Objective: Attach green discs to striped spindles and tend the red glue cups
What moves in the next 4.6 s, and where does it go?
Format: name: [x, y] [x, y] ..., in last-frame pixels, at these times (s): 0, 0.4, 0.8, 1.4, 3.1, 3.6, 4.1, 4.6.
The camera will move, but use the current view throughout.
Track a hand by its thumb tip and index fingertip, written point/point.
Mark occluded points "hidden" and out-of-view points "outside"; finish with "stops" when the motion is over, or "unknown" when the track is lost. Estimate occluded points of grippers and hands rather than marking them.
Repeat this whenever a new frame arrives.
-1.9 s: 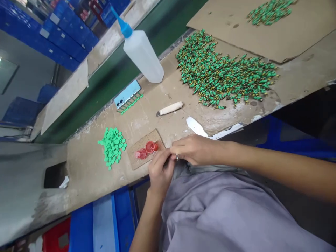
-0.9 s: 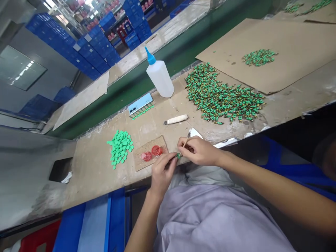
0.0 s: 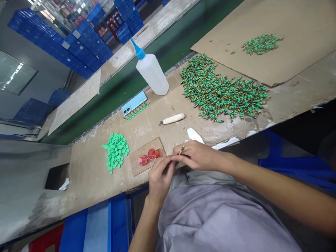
thin wooden glue stick: [181, 150] [182, 147] [182, 150] [177, 160] [184, 153] [182, 155] [181, 158] [186, 161]

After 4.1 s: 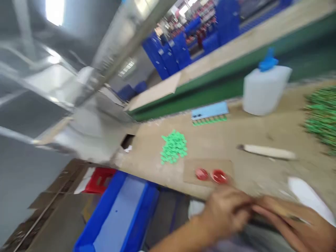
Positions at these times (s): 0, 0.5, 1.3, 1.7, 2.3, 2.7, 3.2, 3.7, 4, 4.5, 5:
thin wooden glue stick: [294, 219] [294, 227] [319, 198] [308, 197] [303, 203] [287, 201] [283, 205] [271, 212] [281, 224] [322, 249] [262, 212]
left hand: [252, 210]/[256, 206] [251, 207]/[262, 205] [250, 205]/[256, 202] [254, 208]/[261, 200] [251, 212]/[254, 197] [250, 208]/[259, 203] [250, 207]/[260, 205] [251, 206]/[259, 208] [250, 206]/[260, 207] [248, 208]/[260, 206] [244, 211]/[257, 202]
right hand: [253, 212]/[247, 207] [262, 207]/[267, 222] [289, 188]/[286, 207] [280, 188]/[280, 201] [279, 197]/[285, 217] [265, 198]/[263, 213] [261, 199]/[258, 211] [253, 204]/[255, 211] [256, 205]/[261, 217] [279, 216]/[272, 221] [258, 218]/[254, 222]

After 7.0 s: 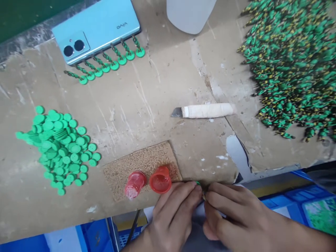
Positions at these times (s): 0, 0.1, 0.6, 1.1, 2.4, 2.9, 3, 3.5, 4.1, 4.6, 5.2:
small green figurine on a green disc base: [198, 185] [198, 184] [197, 184] [198, 186] hidden [198, 185] [199, 186] [198, 185] outside hidden [207, 193]
thin wooden glue stick: [205, 199] [230, 246] [223, 210] [203, 203] hidden [211, 208] [210, 205] [202, 193] [318, 186] [308, 190] [284, 205]
left hand: [191, 205]/[200, 192] [192, 206]/[201, 193] [187, 199]/[201, 192] [189, 195]/[200, 189] unknown
right hand: [208, 212]/[217, 231] [204, 211]/[213, 229] [246, 235]/[222, 226] [201, 238]/[207, 224] unknown

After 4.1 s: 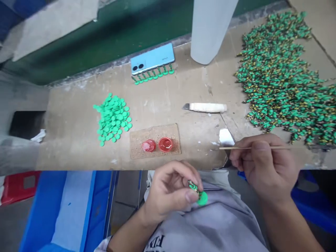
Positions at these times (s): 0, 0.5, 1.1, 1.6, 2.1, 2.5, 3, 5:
small green figurine on a green disc base: [198, 193] outside [196, 160] [198, 156] hidden hidden hidden [128, 84]
thin wooden glue stick: [265, 148] [263, 155] [244, 162] [216, 150] [210, 159] [214, 154] [205, 157] hidden
left hand: [201, 199]/[197, 188] [206, 237]/[213, 213] [192, 160]/[199, 159] [192, 159]/[197, 158] [192, 159]/[196, 160] [192, 159]/[196, 159] [189, 159]/[195, 160] [131, 78]/[129, 76]
right hand: [252, 141]/[239, 147] [252, 148]/[240, 153] [222, 159]/[216, 164] [202, 150]/[198, 158] [197, 156]/[195, 164] [197, 153]/[198, 164] [192, 155]/[197, 167] unknown

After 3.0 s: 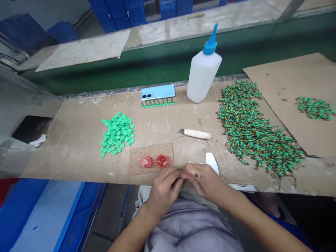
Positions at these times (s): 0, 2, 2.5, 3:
left hand: [182, 176]/[187, 177] [141, 104]/[139, 102] [127, 116]/[134, 122] [114, 184]/[130, 184]

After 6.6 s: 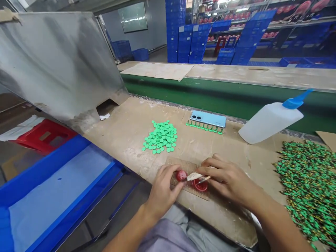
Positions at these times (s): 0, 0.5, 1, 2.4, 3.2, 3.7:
thin wooden glue stick: [205, 179] [204, 182] [209, 182] [207, 185] stops
knife with white taped handle: [196, 176] [185, 169] [182, 168] [185, 167] [187, 167] [191, 163]

